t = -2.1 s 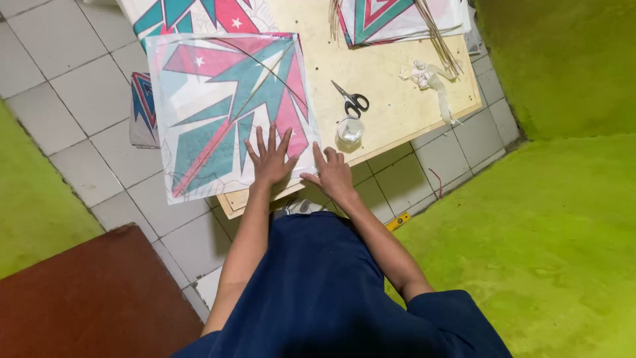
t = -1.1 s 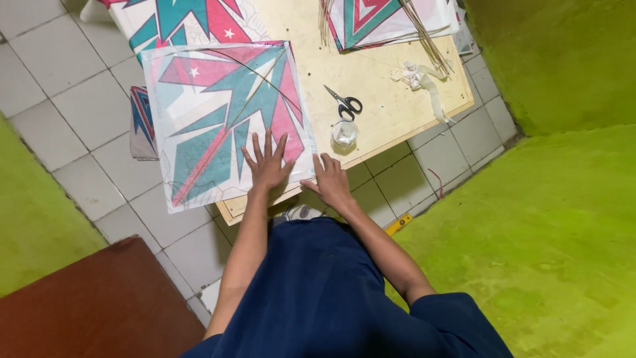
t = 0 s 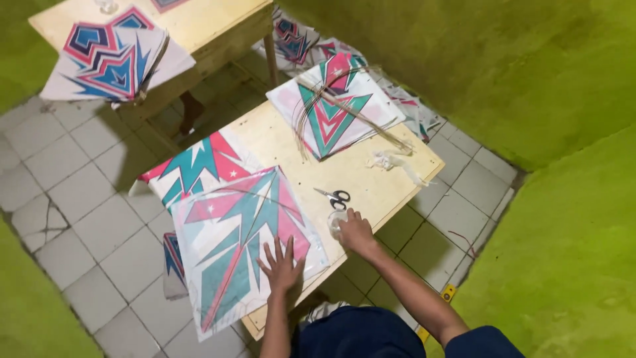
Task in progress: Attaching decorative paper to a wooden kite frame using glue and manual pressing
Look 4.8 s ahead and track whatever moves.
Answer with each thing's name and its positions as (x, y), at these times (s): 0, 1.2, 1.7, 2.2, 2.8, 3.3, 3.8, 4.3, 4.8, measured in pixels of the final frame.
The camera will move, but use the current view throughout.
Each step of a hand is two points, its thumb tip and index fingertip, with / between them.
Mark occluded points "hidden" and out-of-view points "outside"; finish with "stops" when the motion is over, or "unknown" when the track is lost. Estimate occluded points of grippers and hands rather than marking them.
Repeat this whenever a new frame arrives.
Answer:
right hand: (335, 233)/(339, 227) (319, 262)/(321, 241) (319, 265)/(320, 245) (323, 271)/(322, 252) (343, 238)/(345, 226) (341, 233)/(343, 224) (336, 234)/(339, 220) (326, 272)/(327, 249) (327, 268)/(329, 248)

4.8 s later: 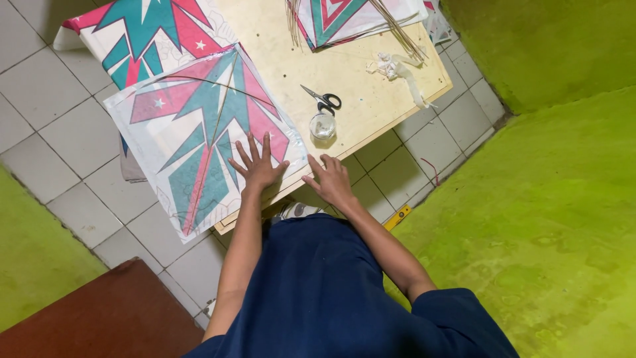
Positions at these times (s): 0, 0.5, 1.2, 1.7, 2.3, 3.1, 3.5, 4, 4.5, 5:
right hand: (303, 178)/(308, 158) (302, 177)/(308, 159) (319, 145)/(322, 129) (320, 144)/(323, 131) (313, 165)/(318, 144) (300, 177)/(306, 157) (299, 186)/(299, 168) (303, 179)/(308, 162) stops

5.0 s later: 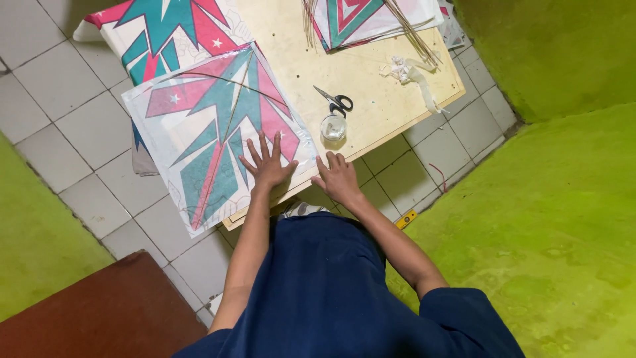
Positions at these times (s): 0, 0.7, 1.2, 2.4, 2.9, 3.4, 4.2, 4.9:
left hand: (298, 162)/(278, 133) (298, 163)/(279, 136) (236, 180)/(213, 165) (248, 168)/(241, 168) (249, 173)/(239, 167) (242, 173)/(234, 161) (268, 179)/(246, 156) (275, 177)/(253, 154)
right hand: (312, 178)/(318, 160) (318, 172)/(319, 168) (330, 147)/(332, 129) (339, 137)/(342, 124) (331, 143)/(334, 131) (334, 142)/(339, 130) (333, 142)/(341, 128) (333, 142)/(337, 137)

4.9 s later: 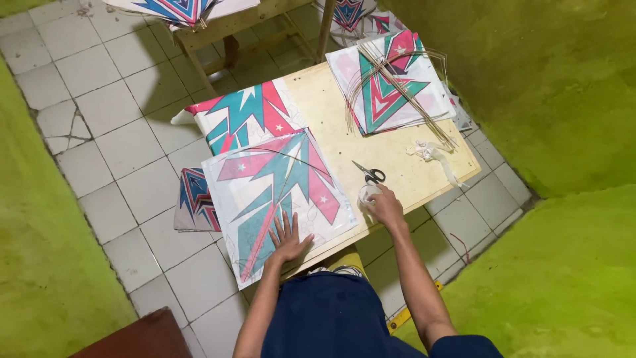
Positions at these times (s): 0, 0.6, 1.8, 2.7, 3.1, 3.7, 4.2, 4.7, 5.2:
small clear glue cup: (369, 196) (369, 196) (378, 186) stops
left hand: (315, 235)/(296, 214) (313, 235)/(293, 213) (314, 185)/(292, 173) (323, 216)/(307, 183) (328, 220)/(308, 182) (329, 219)/(306, 181) (328, 218)/(306, 182) (327, 219)/(307, 183) (330, 219)/(310, 184)
right hand: (365, 207)/(368, 203) (363, 205)/(364, 200) (376, 203)/(373, 192) (356, 203)/(360, 195) (333, 212)/(338, 194) (330, 215)/(335, 205) (330, 218)/(335, 202) (329, 225)/(340, 204) (332, 225)/(336, 205)

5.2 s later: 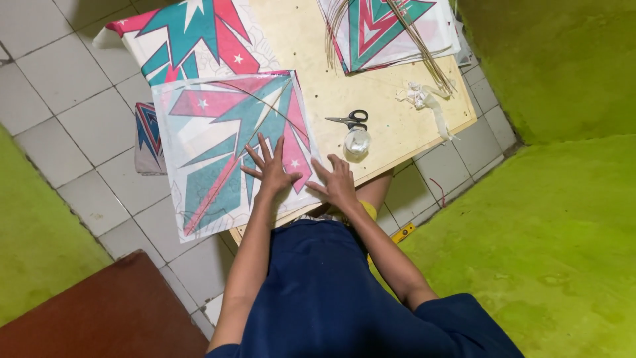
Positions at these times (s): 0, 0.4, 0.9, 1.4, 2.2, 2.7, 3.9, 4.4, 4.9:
pink and teal paper kite with stick frame: (238, 152) (238, 152) (238, 152) (238, 152) (238, 152) (240, 152) (213, 118) (218, 119) (220, 120)
left hand: (304, 178)/(282, 137) (303, 177)/(282, 137) (303, 177)/(282, 137) (302, 177)/(281, 137) (301, 177)/(281, 136) (257, 152)/(245, 140) (272, 135)/(267, 123) (292, 154)/(293, 147) (295, 159)/(292, 155)
right hand: (306, 185)/(313, 161) (306, 186)/(309, 163) (306, 184)/(310, 162) (315, 174)/(317, 156) (312, 191)/(316, 167) (332, 172)/(332, 159) (345, 159)/(350, 150) (338, 161)/(348, 155) (313, 183)/(314, 164)

